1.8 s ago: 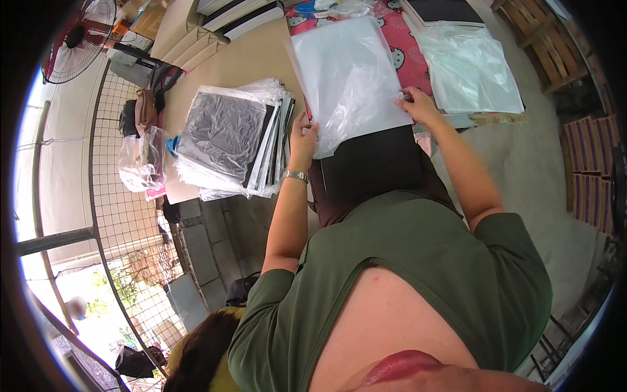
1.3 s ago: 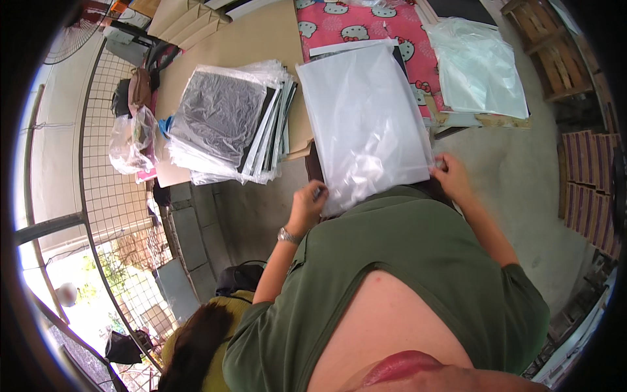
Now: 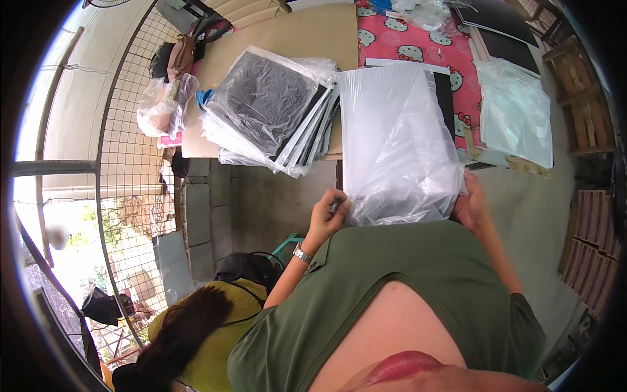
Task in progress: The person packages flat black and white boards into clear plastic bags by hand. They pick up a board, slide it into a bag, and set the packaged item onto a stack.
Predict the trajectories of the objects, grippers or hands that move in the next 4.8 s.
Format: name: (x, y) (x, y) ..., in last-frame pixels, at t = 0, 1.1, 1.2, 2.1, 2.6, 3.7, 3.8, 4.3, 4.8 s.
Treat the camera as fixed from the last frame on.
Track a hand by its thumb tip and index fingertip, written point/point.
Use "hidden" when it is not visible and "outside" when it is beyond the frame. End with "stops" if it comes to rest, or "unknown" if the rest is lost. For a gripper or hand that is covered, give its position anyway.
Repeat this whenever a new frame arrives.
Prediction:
white board: (397, 142) (262, 95) stops
clear plastic bag: (400, 142) (262, 95) stops
clear plastic bag: (384, 206) (328, 168) (339, 145) (416, 158) (415, 146) (410, 80) (415, 65) (431, 80) (434, 64)
black board: (445, 103) (445, 103) (445, 103) (445, 103) (445, 103) (445, 103) (417, 133) (493, 107) (449, 77)
left hand: (348, 202)/(344, 200) (309, 158)/(309, 136) (331, 131)/(327, 105) (372, 132)/(378, 134) (334, 147)/(348, 137) (369, 64)/(365, 70) (368, 50)/(361, 57) (295, 66)/(305, 59) (341, 91)/(346, 87)
right hand: (464, 173)/(453, 171) (309, 120)/(293, 95) (339, 129)/(319, 101) (449, 154)/(430, 150) (470, 117)/(459, 125) (451, 74)/(452, 72) (454, 63)/(454, 63) (549, 89)/(535, 66) (500, 128)/(501, 111)

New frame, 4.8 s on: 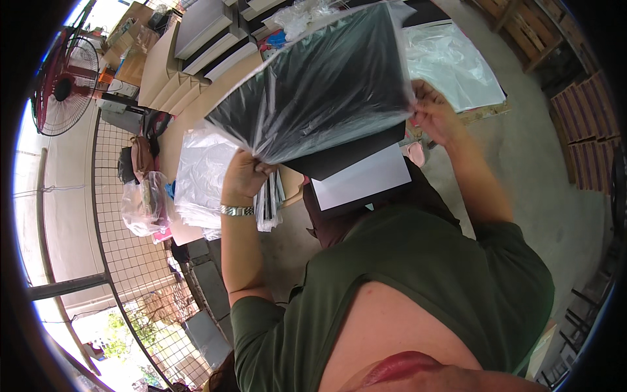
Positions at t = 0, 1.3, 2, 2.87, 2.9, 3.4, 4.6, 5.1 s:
clear plastic bag: (315, 86) (197, 165) (219, 171) (217, 176) stops
black board: (319, 98) (196, 166) (219, 171) (217, 176) stops
clear plastic bag: hidden hidden (441, 67) (445, 74) (446, 74) (373, 169) (349, 175) (347, 175)
left hand: (259, 151)/(262, 145) (229, 205)/(217, 211) (255, 202)/(247, 201) (313, 177)/(312, 169) (319, 173)/(318, 164) (299, 180)/(299, 159) (312, 169)/(309, 157) (302, 161)/(293, 162)
right hand: (416, 101)/(409, 84) (241, 131)/(245, 123) (437, 105)/(441, 95) (418, 77)/(419, 71) (418, 79)/(418, 74) (384, 120)/(370, 119) (343, 144)/(349, 144) (334, 131)/(338, 134)

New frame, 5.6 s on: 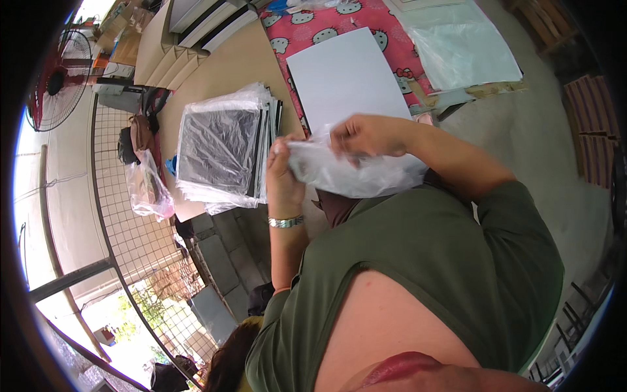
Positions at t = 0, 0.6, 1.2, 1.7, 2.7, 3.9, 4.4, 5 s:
white board: (347, 93) (347, 93) (347, 93) (347, 93) (316, 85) (214, 155) (212, 148) (212, 148)
clear plastic bag: (353, 167) (335, 158) (349, 98) (325, 62) (315, 82) (214, 155) (212, 148) (212, 148)
clear plastic bag: hidden hidden (328, 169) (325, 126) (325, 205) (294, 223) (288, 174) (314, 164)
left hand: (282, 140)/(296, 143) (236, 169)/(274, 143) (292, 128)/(299, 126) (282, 64)/(282, 68) (308, 164)/(313, 167) (238, 211)/(241, 214) (274, 156)/(267, 140) (289, 149)/(291, 151)
right hand: (335, 151)/(338, 156) (391, 120)/(389, 125) (388, 17)/(372, 13) (357, 31)/(361, 27) (423, 114)/(415, 110) (248, 123)/(256, 124) (294, 128)/(284, 119) (297, 120)/(302, 129)

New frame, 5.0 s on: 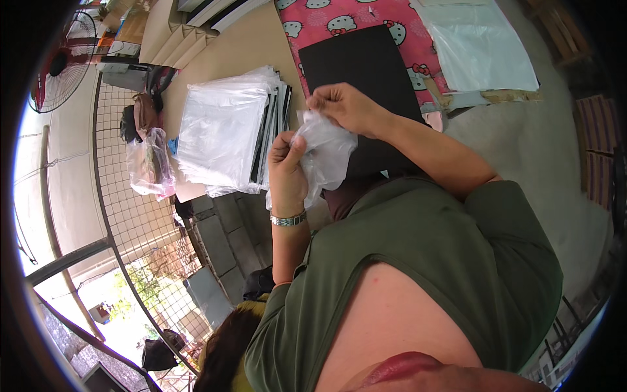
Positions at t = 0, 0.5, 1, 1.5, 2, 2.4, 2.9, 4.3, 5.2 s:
clear plastic bag: (323, 155) (319, 128) (316, 137) (330, 140) (355, 69) (335, 54) (328, 38) (327, 24) (315, 48)
black board: (364, 93) (364, 93) (364, 93) (364, 93) (364, 93) (364, 93) (369, 116) (368, 105) (351, 119)
left hand: (299, 137)/(301, 139) (283, 132)/(285, 135) (281, 135)/(285, 130) (248, 151)/(271, 145) (288, 96)/(301, 89) (287, 60)/(288, 63) (283, 44)/(284, 55) (281, 45)/(280, 51) (274, 69)/(268, 75)
right hand: (310, 108)/(314, 118) (327, 78)/(323, 86) (326, 108)/(328, 116) (382, 101)/(373, 106) (409, 28)/(391, 23) (372, 33)/(376, 31) (378, 21)/(382, 22) (359, 1)/(363, 1) (342, 21)/(344, 21)

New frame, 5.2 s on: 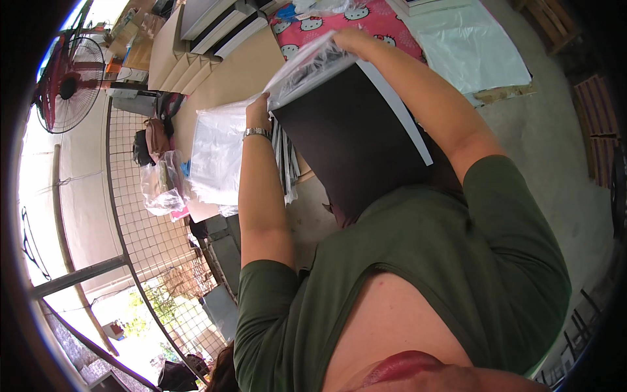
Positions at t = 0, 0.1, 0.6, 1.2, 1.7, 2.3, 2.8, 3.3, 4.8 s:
clear plastic bag: (308, 69) (301, 65) (221, 49) (359, 159) (343, 115) (299, 82) (206, 141) (220, 152) (222, 152)
black board: (345, 135) (345, 131) (297, 90) (357, 144) (342, 116) (301, 80) (206, 141) (221, 151) (222, 152)
clear plastic bag: hidden hidden hidden hidden hidden hidden (458, 48) (457, 47) (426, 134)
left hand: (270, 93)/(267, 99) (262, 94)/(262, 98) (156, 88)/(178, 73) (249, 156)/(265, 154) (308, 163)/(308, 156) (326, 139)/(320, 132) (225, 184)/(223, 185) (262, 171)/(242, 168) (376, 111)/(375, 116)
right hand: (329, 39)/(332, 40) (318, 34)/(322, 33) outside (468, 74)/(441, 51) (435, 117)/(427, 101) (394, 96)/(395, 84) (314, 78)/(306, 64) (462, 67)/(470, 60) (399, 102)/(402, 100)

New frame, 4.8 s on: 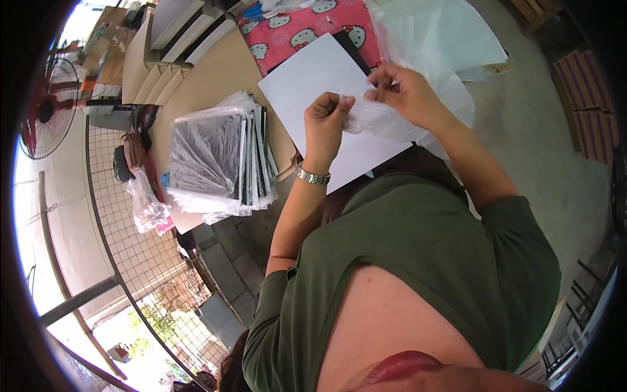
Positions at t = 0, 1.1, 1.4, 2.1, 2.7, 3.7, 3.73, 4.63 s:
white board: (333, 103) (333, 103) (333, 103) (333, 103) (342, 104) (296, 90) (297, 84) (335, 141)
clear plastic bag: (402, 116) (352, 133) (303, 142) (282, 73) (293, 31) (291, 85) (292, 80) (332, 141)
left hand: (351, 100)/(351, 105) (287, 167)/(295, 158) (235, 143)/(248, 131) (238, 103)/(243, 96) (240, 50)/(246, 60) (262, 138)/(262, 145) (270, 139)/(271, 145) (325, 212)/(311, 193)
right hand: (373, 89)/(377, 87) (360, 79)/(354, 80) (371, 95)/(366, 96) (316, 34)/(313, 32) (342, 11)/(339, 8) (397, 75)/(383, 67) (397, 80)/(384, 72) (405, 174)/(395, 133)

